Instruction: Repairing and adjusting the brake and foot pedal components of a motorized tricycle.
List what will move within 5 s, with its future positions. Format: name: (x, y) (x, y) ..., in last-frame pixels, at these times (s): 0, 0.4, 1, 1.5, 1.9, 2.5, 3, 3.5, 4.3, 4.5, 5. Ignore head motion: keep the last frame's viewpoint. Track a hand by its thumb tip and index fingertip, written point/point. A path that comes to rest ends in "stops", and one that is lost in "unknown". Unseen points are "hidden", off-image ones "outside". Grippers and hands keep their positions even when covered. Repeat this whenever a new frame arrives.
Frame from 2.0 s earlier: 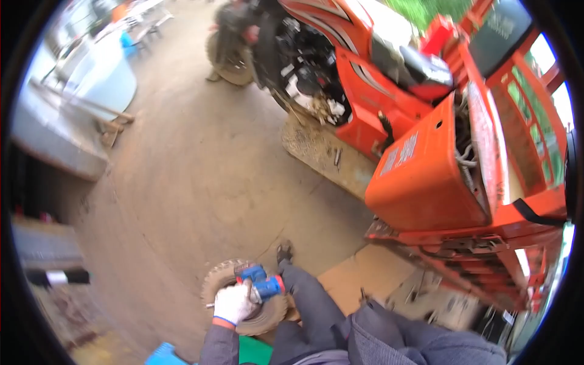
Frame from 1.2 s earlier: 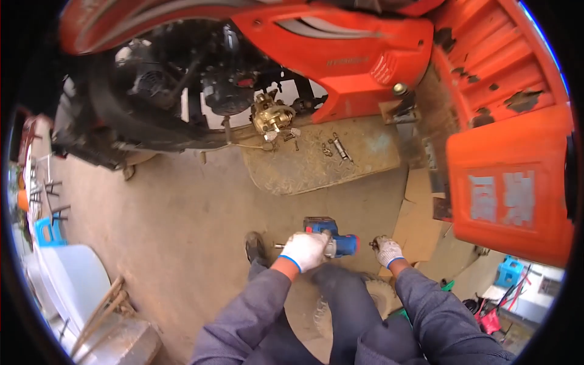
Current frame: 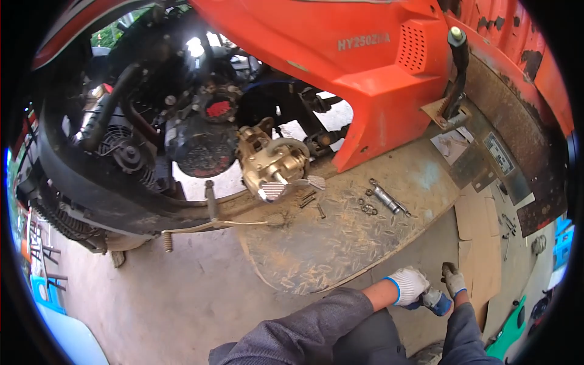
blue cordless impact wrench: (434, 301) (416, 282) stops
brass-colored gearbox with foot pedal: (272, 162) (272, 162) (275, 165) (273, 171) (274, 168) (283, 169) (280, 162) (277, 167) (276, 173) (282, 166) (290, 167)
dark drive shaft with universal joint: (321, 141) (321, 141) hidden hidden hidden hidden hidden (337, 113) (326, 127) (322, 108) (302, 106)
left hand: (414, 297)/(419, 289) (380, 275)/(381, 265) (237, 187)/(242, 182) (237, 173)/(262, 157) (241, 169)/(260, 156) (251, 174)/(274, 156) (251, 175)/(271, 155) (241, 173)/(265, 154) (236, 170)/(264, 155) (240, 173)/(272, 154) (255, 170)/(278, 154)
right hand: (443, 271)/(444, 265) (425, 232)/(421, 215) (312, 164)/(305, 148) (306, 162)/(305, 155) (301, 159)/(302, 156) (318, 168)/(302, 165) (316, 145)/(315, 141) (310, 153)/(312, 147) (315, 151)/(315, 155) (332, 125)/(318, 137) (339, 127)/(321, 130)

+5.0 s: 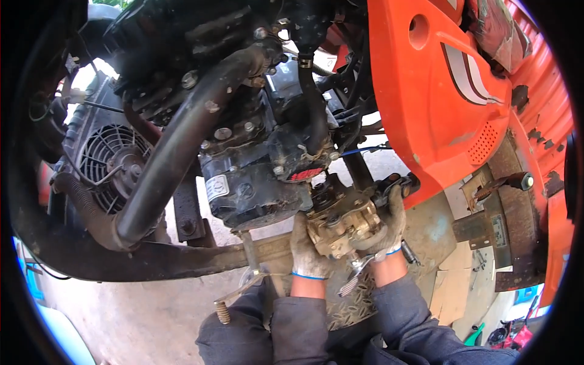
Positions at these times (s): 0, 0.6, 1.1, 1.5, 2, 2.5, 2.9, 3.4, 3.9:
brass-colored gearbox with foot pedal: (343, 223) (342, 228) (328, 228) (338, 227) (332, 230) (342, 232) (340, 233) (339, 230) (338, 214)
dark drive shaft with universal joint: (392, 187) (399, 183) (383, 197) (399, 197) (387, 187) (401, 188) (399, 190) (394, 184) (394, 184)
left hand: (297, 212)/(323, 197) (300, 222)/(320, 205) (285, 221)/(309, 206) (285, 220)/(320, 198) (280, 216)/(316, 196) (291, 214)/(316, 198) (291, 211)/(316, 201) (284, 214)/(309, 195) (287, 212)/(306, 189)
right hand: (395, 189)/(372, 181) (398, 185)/(380, 179) (376, 198)/(356, 194) (393, 190)/(357, 191) (374, 189)/(351, 187) (379, 209)/(358, 204) (382, 207)/(363, 202) (382, 214)/(368, 204) (385, 199)/(370, 207)

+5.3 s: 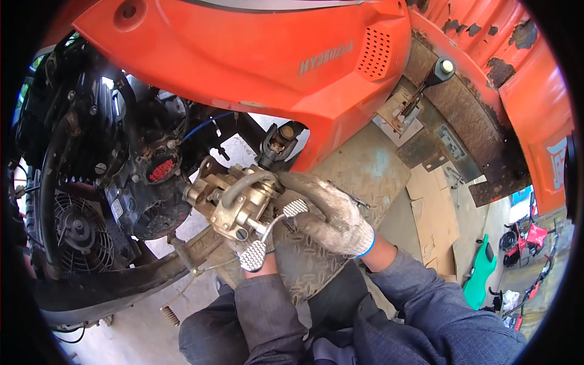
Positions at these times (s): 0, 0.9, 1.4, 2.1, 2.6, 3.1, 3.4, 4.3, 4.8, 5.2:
brass-colored gearbox with foot pedal: (233, 198) (198, 187) (198, 181) (227, 199) (239, 216) stops
short sledgehammer with dark handle: hidden hidden hidden hidden hidden (448, 138) (448, 138) (448, 138) (442, 139) (470, 156)
left hand: (235, 192)/(231, 173) (196, 185)/(205, 166) (198, 197)/(207, 180) (216, 214)/(225, 195) (268, 238)/(291, 219) unknown
right hand: (298, 221)/(290, 176) (434, 274)/(428, 273) (444, 220)/(436, 218) (451, 212)/(442, 210) (473, 271)/(462, 271) outside outside (521, 187)/(518, 187) (501, 174)/(498, 171) (497, 165)/(494, 159)

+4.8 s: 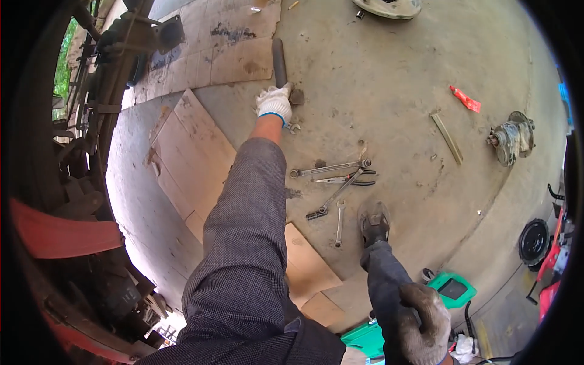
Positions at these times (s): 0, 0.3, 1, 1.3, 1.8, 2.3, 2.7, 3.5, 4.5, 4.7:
short sledgehammer with dark handle: (283, 80) (330, 155) outside (212, 362) (183, 353) (173, 349) (154, 353) (145, 312) (136, 306) (134, 308)
left hand: (282, 109)/(285, 87) (323, 192)/(330, 170) outside outside outside outside (146, 330)/(150, 324) (132, 307)/(131, 298) stops
right hand: (400, 316)/(398, 296) (400, 279)/(402, 248) outside outside (190, 363)/(188, 352) (180, 355)/(179, 348) (161, 357)/(158, 351) (152, 315)/(148, 312) (143, 310)/(137, 305) (141, 313)/(133, 309)

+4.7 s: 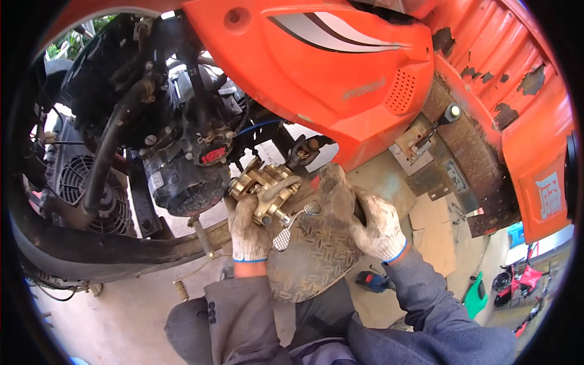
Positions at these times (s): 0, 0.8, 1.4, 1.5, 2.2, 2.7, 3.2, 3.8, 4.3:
brass-colored gearbox with foot pedal: (266, 191) (263, 191) (250, 185) (249, 186) (259, 188) (267, 189) (258, 188) (268, 192) (268, 192)
short sledgehammer with dark handle: (339, 197) (306, 180) (276, 226) (281, 222) (295, 194) (318, 208) (293, 213) (354, 232) (379, 189)
left hand: (253, 197)/(252, 172) (252, 200)/(246, 176) (262, 203)/(262, 183) (265, 203)/(263, 182) (254, 202)/(256, 186) (257, 200)/(258, 177) (255, 203)/(255, 180) (251, 200)/(253, 177) (256, 196)/(251, 178)
right hand: (347, 222)/(351, 193) (318, 209)/(328, 167) (314, 249)/(314, 201) (315, 231)/(318, 185) (312, 225)/(324, 186) (327, 230)/(337, 193) (310, 237)/(318, 197) (359, 254)/(369, 230) (371, 195)/(379, 177)

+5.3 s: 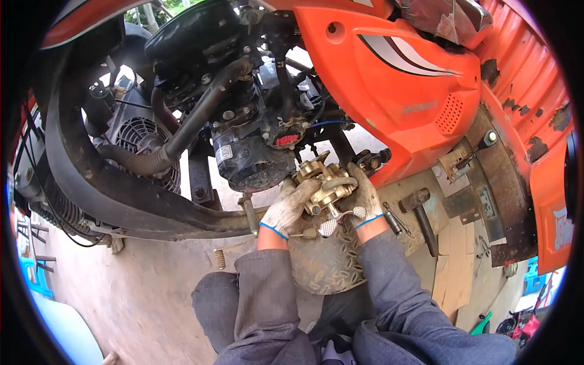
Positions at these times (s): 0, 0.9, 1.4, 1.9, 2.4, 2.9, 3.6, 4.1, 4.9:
brass-colored gearbox with foot pedal: (324, 186) (324, 167) (318, 171) stops
dark drive shaft with universal joint: (371, 161) (371, 161) (371, 161) (371, 161) (369, 156) (373, 154) (360, 145) stops
left hand: (311, 182)/(308, 173) (292, 174)/(317, 165) (293, 177)/(309, 167) (291, 176)/(314, 166) (287, 177)/(315, 165) (294, 182)/(317, 170) (318, 190)/(308, 176) (308, 185)/(307, 177) (291, 174)/(303, 163)
right hand: (350, 165)/(336, 166) (339, 173)/(349, 151) (334, 173)/(341, 155) (356, 158)/(348, 152) (365, 155)/(345, 149) (375, 151)/(353, 145) (421, 219)/(433, 203) (372, 201)/(378, 178) (338, 170)/(343, 154)

